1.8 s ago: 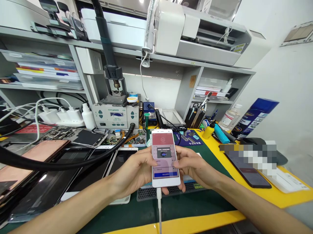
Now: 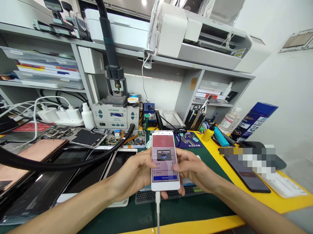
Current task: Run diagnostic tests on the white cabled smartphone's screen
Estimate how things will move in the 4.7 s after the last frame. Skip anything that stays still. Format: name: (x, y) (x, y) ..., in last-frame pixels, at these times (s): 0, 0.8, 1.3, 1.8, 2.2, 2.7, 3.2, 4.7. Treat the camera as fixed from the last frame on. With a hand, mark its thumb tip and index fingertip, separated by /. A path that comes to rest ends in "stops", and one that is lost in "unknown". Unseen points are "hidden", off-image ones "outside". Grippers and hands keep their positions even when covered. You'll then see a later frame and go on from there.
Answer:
right hand: (172, 168)/(159, 154) (172, 167)/(159, 154) (172, 170)/(160, 155) (172, 157)/(159, 152) stops

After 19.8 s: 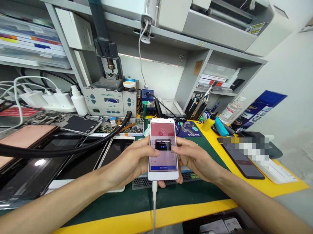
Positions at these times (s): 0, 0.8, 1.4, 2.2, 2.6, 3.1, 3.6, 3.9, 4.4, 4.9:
left hand: (164, 152)/(176, 143) (164, 151)/(173, 143) (163, 151)/(170, 142) (163, 151)/(174, 140) (163, 150)/(174, 141) (163, 150)/(175, 142) (160, 146)/(174, 140) (159, 143)/(176, 139) (156, 144)/(174, 134) (156, 147)/(174, 139)

